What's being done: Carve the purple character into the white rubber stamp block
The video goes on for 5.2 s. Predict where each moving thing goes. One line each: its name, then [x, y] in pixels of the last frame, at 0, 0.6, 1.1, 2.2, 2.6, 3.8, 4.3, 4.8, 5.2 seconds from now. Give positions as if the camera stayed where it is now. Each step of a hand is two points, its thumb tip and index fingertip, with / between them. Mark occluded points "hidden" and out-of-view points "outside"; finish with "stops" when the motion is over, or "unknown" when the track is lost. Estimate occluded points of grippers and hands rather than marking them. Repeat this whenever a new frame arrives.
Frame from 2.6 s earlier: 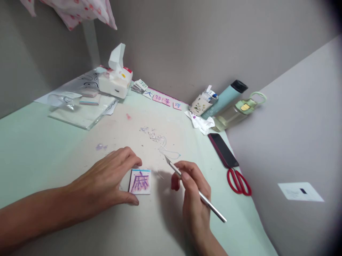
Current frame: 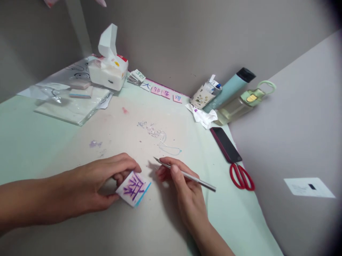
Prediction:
white rubber stamp block with purple character: [134, 189] [133, 188] [119, 188] [128, 189] [129, 189] [129, 189] [129, 189] [130, 189] [136, 188]
silver craft knife: [185, 175] [190, 171] [181, 167] [174, 189] [173, 187] [172, 189] [172, 201] [173, 199] [184, 186]
left hand: [118, 191]/[141, 177] [115, 187]/[139, 174] [101, 182]/[125, 171] [120, 193]/[138, 179] [119, 191]/[137, 180] [121, 188]/[137, 178] [121, 190]/[137, 178] [123, 193]/[134, 179] [131, 200]/[139, 180]
right hand: [170, 162]/[159, 163] [172, 161]/[170, 168] [170, 159]/[164, 165] [148, 184]/[154, 189] [147, 182]/[153, 187] [147, 182]/[155, 191] [146, 187]/[155, 197] [146, 184]/[152, 194] [156, 179]/[165, 186]

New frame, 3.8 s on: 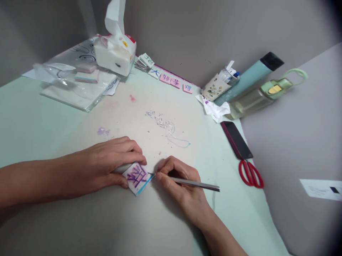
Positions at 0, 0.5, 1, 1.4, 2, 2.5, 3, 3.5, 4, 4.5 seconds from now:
white rubber stamp block with purple character: [137, 178] [137, 178] [138, 178] [146, 178] [145, 205] [147, 195] [151, 183] [149, 178] [152, 176] [150, 174]
silver craft knife: [183, 181] [183, 193] [184, 191] [196, 180] [192, 182] [189, 178] [200, 177] [196, 189] [204, 185] [199, 195]
left hand: [129, 176]/[146, 168] [130, 179]/[146, 168] [131, 181]/[142, 168] [140, 189]/[148, 170] [129, 227]/[146, 186] [130, 222]/[146, 169] [137, 207]/[149, 161] [141, 201]/[148, 159] [148, 183]/[155, 162] [152, 178]/[149, 170]
right hand: [156, 173]/[165, 182] [156, 177]/[165, 188] [155, 174]/[161, 185] [167, 170]/[175, 178] [176, 187]/[182, 186] [179, 175]/[179, 180] [184, 169]/[185, 176] [193, 192]/[184, 185] [167, 176]/[174, 167] [158, 180]/[169, 176]

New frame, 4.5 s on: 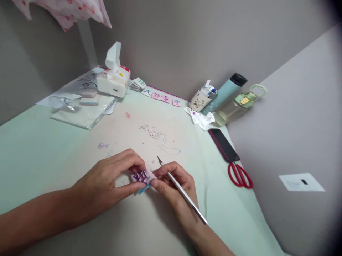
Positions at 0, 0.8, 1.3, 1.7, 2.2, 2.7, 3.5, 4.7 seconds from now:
white rubber stamp block with purple character: [143, 178] [144, 177] [144, 176] [145, 176] [141, 174] [142, 176] [138, 170] [139, 171]
silver craft knife: [182, 191] [178, 202] [178, 198] [182, 187] [182, 180] [180, 177] [177, 180] [171, 187]
left hand: [146, 182]/[143, 176] [139, 173]/[142, 178] [139, 174]/[141, 180] [136, 174]/[137, 178] [130, 156]/[128, 155] [140, 180]/[151, 165] [132, 178]/[144, 164] [132, 177]/[143, 163]
right hand: [149, 181]/[159, 178] [146, 182]/[153, 185] [144, 181]/[154, 183] [148, 178]/[159, 177] [154, 172]/[162, 170] [154, 173]/[161, 167] [153, 176]/[158, 181] [148, 183]/[150, 184]

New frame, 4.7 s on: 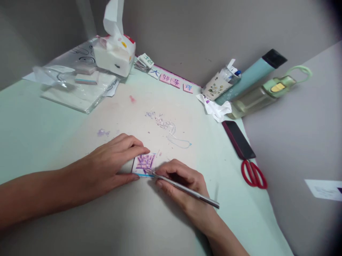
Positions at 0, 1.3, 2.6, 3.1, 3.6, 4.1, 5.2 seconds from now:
white rubber stamp block with purple character: [144, 164] [143, 164] [138, 167] [140, 169] [144, 171] [143, 174] [140, 175]
silver craft knife: [183, 188] [184, 195] [183, 192] [185, 192] [186, 189] [186, 192] [193, 185]
left hand: [136, 170]/[149, 156] [135, 169]/[149, 157] [132, 172]/[149, 156] [139, 174]/[142, 160] [140, 184]/[131, 171] [143, 164]/[150, 170] [139, 159]/[139, 167]
right hand: [156, 181]/[157, 182] [159, 180]/[165, 190] [159, 176]/[164, 187] [160, 173]/[164, 184] [161, 170]/[166, 182] [162, 173]/[167, 183] [168, 167]/[171, 172]

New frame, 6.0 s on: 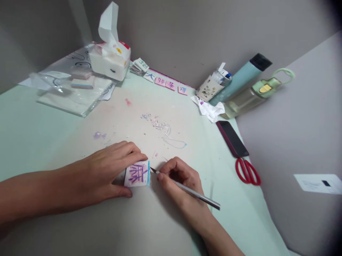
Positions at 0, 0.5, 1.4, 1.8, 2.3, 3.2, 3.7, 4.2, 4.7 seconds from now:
silver craft knife: [185, 188] [182, 188] [181, 189] [182, 191] [181, 196] [179, 199] [180, 200] [181, 200] [181, 194]
left hand: [128, 182]/[146, 165] [129, 177]/[146, 167] [130, 176]/[145, 169] [131, 176]/[146, 166] [133, 181]/[149, 162] [133, 184]/[147, 168] [132, 183]/[147, 168] [138, 185]/[144, 169] [127, 178]/[142, 166]
right hand: [159, 175]/[165, 181] [158, 176]/[164, 182] [158, 178]/[164, 185] [157, 176]/[163, 185] [156, 176]/[162, 187] [155, 179]/[160, 189] [154, 180]/[161, 191] [155, 180]/[161, 191] [156, 177]/[160, 185]

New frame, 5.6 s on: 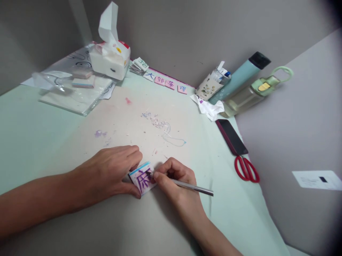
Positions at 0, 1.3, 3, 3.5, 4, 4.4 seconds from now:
silver craft knife: [181, 183] [186, 181] [159, 192] [161, 186] [193, 171] [187, 177]
left hand: [140, 187]/[126, 173] [140, 163]/[138, 170] [128, 170]/[124, 179] [134, 158]/[131, 153] [129, 171]/[151, 163] [130, 182]/[150, 162]
right hand: [154, 173]/[159, 180] [159, 171]/[165, 179] [134, 193]/[141, 169] [137, 185]/[146, 164] [174, 157]/[162, 163] [159, 176]/[167, 178]

